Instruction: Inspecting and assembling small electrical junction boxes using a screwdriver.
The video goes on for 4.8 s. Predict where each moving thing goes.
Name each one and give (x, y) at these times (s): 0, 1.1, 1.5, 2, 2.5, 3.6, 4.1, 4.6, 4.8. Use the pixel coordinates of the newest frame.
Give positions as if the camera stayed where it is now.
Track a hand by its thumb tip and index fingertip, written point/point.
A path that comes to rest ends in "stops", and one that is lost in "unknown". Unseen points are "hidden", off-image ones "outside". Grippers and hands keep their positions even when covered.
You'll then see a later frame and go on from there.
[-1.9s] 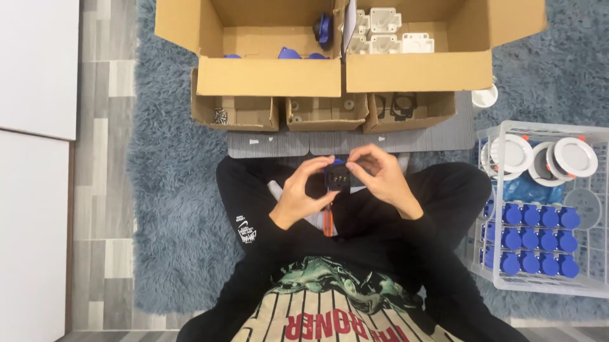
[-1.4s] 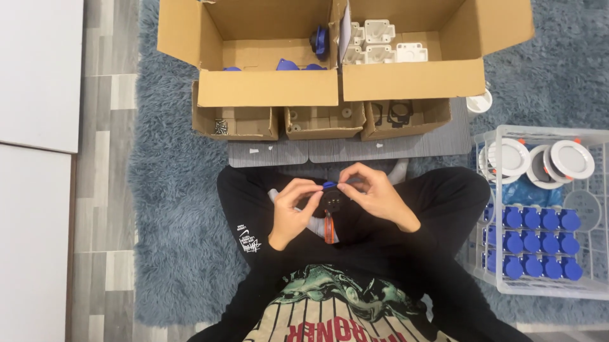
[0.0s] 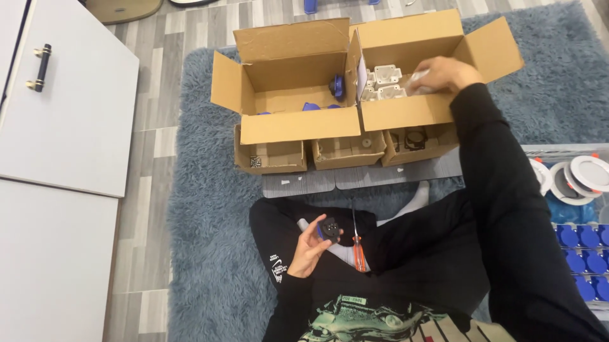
blue socket cover with black insert: (327, 230) (345, 223) (355, 226) (367, 228) (341, 230) (321, 232) stops
white junction box housing: (419, 82) (376, 222) (371, 230) (375, 229) (351, 230) (326, 227) stops
left hand: (330, 245)/(326, 215) (348, 231)/(346, 209) (364, 242)/(351, 213) (371, 245)/(364, 218) (356, 234)/(346, 205) (332, 236)/(327, 216) stops
right hand: (411, 90)/(416, 75) (384, 238)/(376, 201) (372, 248)/(365, 216) (372, 244)/(368, 216) (353, 250)/(344, 215) (338, 136)/(353, 139) (351, 144)/(356, 140) (355, 137)/(346, 119) (347, 149)/(342, 142)

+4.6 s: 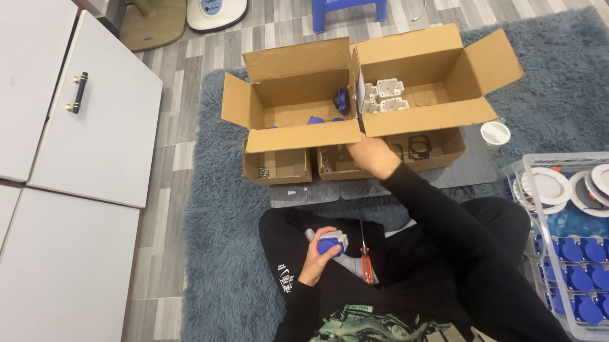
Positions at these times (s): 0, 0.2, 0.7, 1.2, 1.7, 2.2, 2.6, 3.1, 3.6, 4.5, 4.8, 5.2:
blue socket cover with black insert: (328, 246) (329, 246) (333, 244) (338, 245) (360, 251) (345, 224) (351, 193) (355, 186) (363, 183) stops
white junction box housing: (334, 240) (334, 240) (338, 239) (342, 239) (353, 240) (347, 221) (349, 196) (352, 191) (362, 189) stops
orange-handled screwdriver: (365, 254) (365, 254) (365, 254) (365, 254) (365, 254) (365, 254) (371, 249) (375, 251) (392, 227) (266, 173) (270, 172) (278, 176)
small round grey plug: hidden (346, 159) (356, 238) (356, 239) hidden hidden hidden hidden hidden hidden hidden hidden
left hand: (339, 250)/(335, 230) (339, 249)/(335, 230) (341, 246)/(340, 228) (349, 248)/(342, 228) (374, 255)/(356, 226) (363, 228)/(348, 206) (367, 208)/(347, 181) (372, 203)/(350, 175) (329, 216)/(316, 204) (323, 232)/(317, 225) stops
right hand: (361, 154)/(352, 137) (351, 164)/(346, 158) (361, 245)/(353, 233) (361, 244)/(358, 237) (366, 233)/(361, 237) (353, 260)/(355, 252) (361, 286)/(356, 264) (366, 280)/(358, 266) (374, 239)/(371, 227) (306, 171)/(312, 159) stops

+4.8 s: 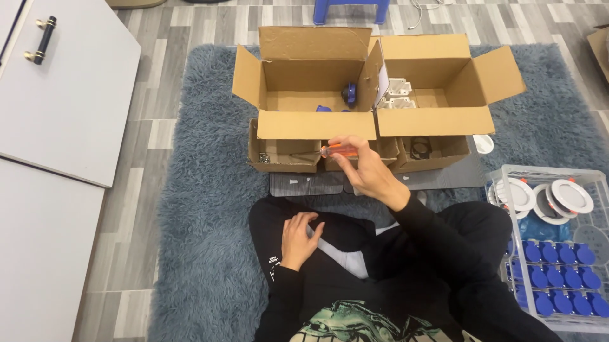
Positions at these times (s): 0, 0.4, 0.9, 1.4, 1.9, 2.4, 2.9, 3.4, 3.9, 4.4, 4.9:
orange-handled screwdriver: (326, 151) (335, 155) (339, 151) (333, 153) (376, 149) (431, 167) (449, 166) (460, 178) (466, 178) (462, 179) (460, 179)
small metal screw: hidden hidden hidden hidden (285, 157) (320, 171) (335, 168) (347, 175) (354, 172) stops
small cardboard box of screws: (284, 155) (284, 155) (284, 155) (284, 155) (284, 155) (284, 155) (284, 155) (271, 153) (269, 153) (271, 154) (297, 156)
left hand: (324, 224)/(317, 217) (323, 224)/(316, 217) (322, 225)/(316, 219) (323, 226)/(317, 220) (284, 183)/(274, 171) (318, 175)/(320, 165) (305, 149)/(298, 146) (282, 161)/(272, 157) (282, 164)/(268, 158) (277, 160)/(269, 155) (305, 166)/(309, 160)
right hand: (333, 156)/(342, 143) (331, 156)/(337, 143) (319, 157)/(323, 143) (315, 159)/(316, 144) (371, 146)/(381, 132) (418, 164)/(428, 151) (435, 164)/(445, 153) (454, 175)/(461, 165) (460, 176)/(465, 168) stops

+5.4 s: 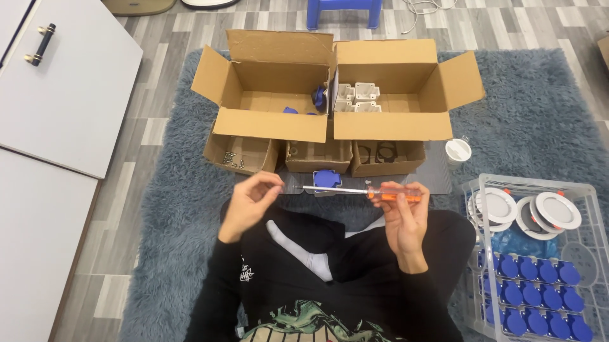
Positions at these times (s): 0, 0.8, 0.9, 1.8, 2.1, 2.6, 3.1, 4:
orange-handled screwdriver: (367, 192) (367, 197) (367, 198) (379, 191) (395, 153) (355, 136) (346, 133) (345, 134)
small metal screw: (298, 187) (298, 191) (298, 191) (310, 202) (340, 174) (329, 164) stops
left hand: (282, 189)/(284, 183) (291, 187)/(296, 185) (290, 187)/(295, 184) (310, 203)/(312, 200) (331, 194)/(318, 173) (337, 187)/(326, 175) (335, 191)/(326, 179) (336, 192)/(326, 180)
right hand: (404, 194)/(411, 186) (402, 201)/(411, 192) (401, 202)/(411, 194) (406, 184)/(427, 166) (413, 141)/(442, 113) (359, 130)/(366, 98) (341, 140)/(345, 102) (342, 144)/(334, 101)

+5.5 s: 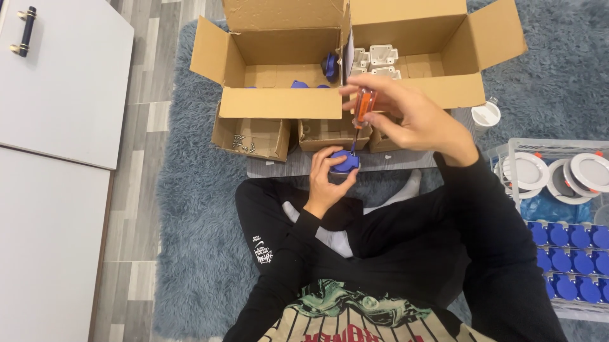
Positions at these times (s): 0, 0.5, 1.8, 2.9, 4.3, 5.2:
orange-handled screwdriver: (362, 115) (368, 117) (367, 122) (369, 122) (361, 134) (280, 138)
left hand: (358, 169)/(345, 157) (357, 169)/(346, 157) (357, 169)/(344, 158) (356, 170)/(344, 158) (357, 172)/(344, 160) (340, 182)/(327, 172)
right hand: (369, 116)/(348, 76) (341, 111)/(354, 75) (368, 127)/(356, 92) (345, 120)/(353, 88) (355, 143)/(356, 103) (283, 145)/(288, 126)

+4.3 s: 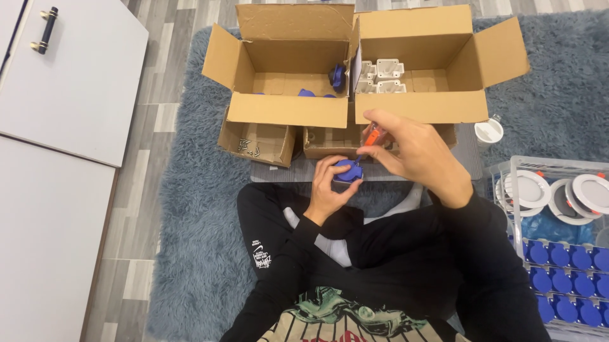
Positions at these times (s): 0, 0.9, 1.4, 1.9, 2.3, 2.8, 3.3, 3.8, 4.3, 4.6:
orange-handled screwdriver: (369, 142) (288, 141) (312, 133) (336, 134) (343, 136) (350, 146) (371, 149) (414, 156) (391, 157) (394, 158)
small metal screw: hidden hidden (260, 144) (269, 144) (269, 144) (274, 152) (294, 164) (360, 171) stops
left hand: (361, 180)/(349, 167) (344, 188)/(332, 177) (264, 158)/(248, 145) (270, 147)/(270, 141) (267, 148)/(265, 144) (267, 152)/(265, 150) (292, 165)/(287, 164) (356, 194)/(348, 168) (361, 185)/(354, 167) (361, 186)/(354, 168)
right hand: (363, 150)/(367, 111) (291, 148)/(297, 130) (323, 134)/(341, 116) (362, 131)/(381, 117) (372, 133)/(392, 120) (380, 144)/(401, 133) (396, 143)/(423, 120) (431, 150)/(472, 122) (404, 167)/(419, 126) (390, 158)/(413, 125)

